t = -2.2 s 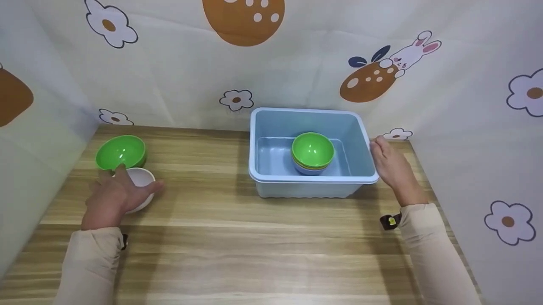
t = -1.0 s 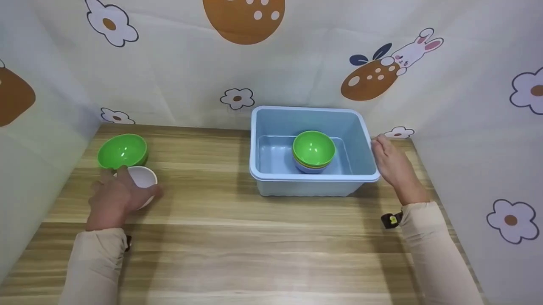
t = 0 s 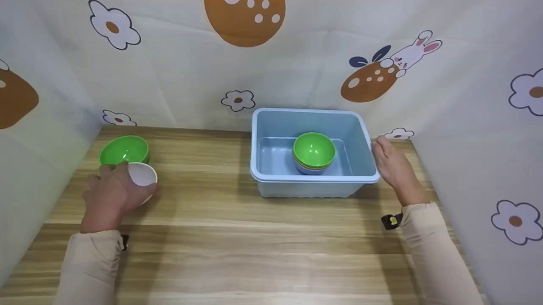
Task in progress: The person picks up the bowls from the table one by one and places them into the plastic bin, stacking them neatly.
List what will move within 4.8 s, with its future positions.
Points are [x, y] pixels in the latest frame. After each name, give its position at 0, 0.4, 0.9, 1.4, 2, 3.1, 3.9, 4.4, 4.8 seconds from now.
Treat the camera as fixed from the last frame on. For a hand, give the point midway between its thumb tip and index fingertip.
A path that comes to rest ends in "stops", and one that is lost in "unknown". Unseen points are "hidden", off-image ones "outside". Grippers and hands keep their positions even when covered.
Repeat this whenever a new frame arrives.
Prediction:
white plastic bowl: [134, 184] [141, 178] [156, 163] [172, 155] [191, 140] [228, 119] [264, 114] [279, 116] [292, 115]
left hand: [139, 181] [147, 173] [164, 158] [181, 150] [198, 139] [236, 121] [271, 117] [287, 117] [301, 117]

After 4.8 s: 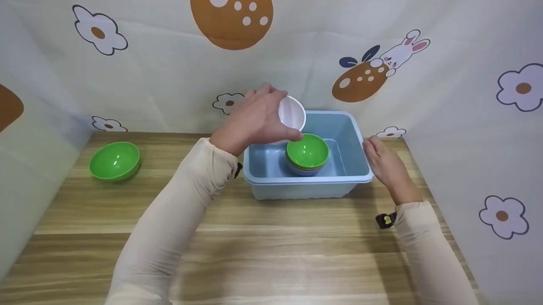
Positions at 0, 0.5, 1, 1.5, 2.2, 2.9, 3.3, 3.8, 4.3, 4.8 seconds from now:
white plastic bowl: [283, 117] [290, 118] [297, 115] [304, 116] [319, 124] [317, 129] [316, 136] [315, 143] [313, 146] [311, 147]
left hand: [292, 119] [300, 119] [306, 117] [314, 118] [329, 127] [328, 131] [324, 139] [325, 147] [322, 150] [320, 152]

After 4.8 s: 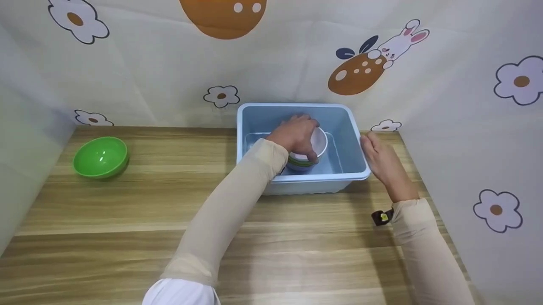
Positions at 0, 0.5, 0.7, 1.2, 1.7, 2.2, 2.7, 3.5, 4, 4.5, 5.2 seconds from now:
left hand: [316, 147] [314, 149] [314, 148] [315, 140] [320, 120] [318, 104] [301, 94] [255, 98] [222, 94] [197, 95] [149, 94]

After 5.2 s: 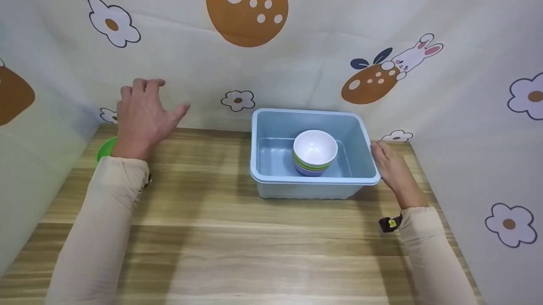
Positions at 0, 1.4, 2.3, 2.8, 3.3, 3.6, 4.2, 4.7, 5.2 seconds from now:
green plastic bowl: [120, 155] [120, 155] [124, 152] [124, 152] [125, 149] [129, 143] [156, 130] [186, 123] [207, 121]
left hand: [172, 95] [130, 130] [130, 142] [128, 142] [129, 140] [133, 134] [162, 123] [194, 119] [214, 121]

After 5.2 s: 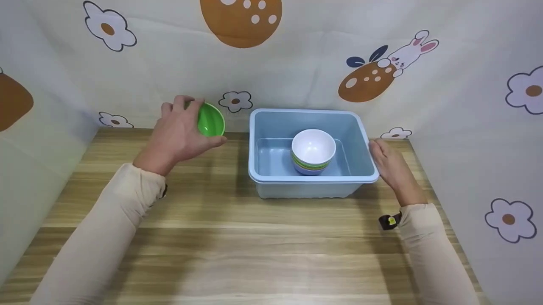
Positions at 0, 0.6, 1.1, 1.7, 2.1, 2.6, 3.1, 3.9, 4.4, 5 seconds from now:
green plastic bowl: [203, 122] [223, 120] [242, 116] [272, 112] [290, 109] [308, 108] [318, 113] [321, 121] [321, 125] [316, 131]
left hand: [211, 122] [232, 120] [251, 116] [281, 112] [301, 109] [317, 110] [329, 115] [332, 122] [333, 127] [327, 133]

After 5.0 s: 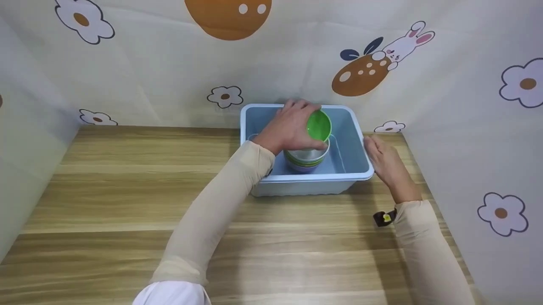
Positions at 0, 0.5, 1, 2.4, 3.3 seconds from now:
green plastic bowl: [310, 128] [308, 135] [308, 139] stops
left hand: [321, 130] [319, 139] [319, 144] [318, 147] [333, 128]

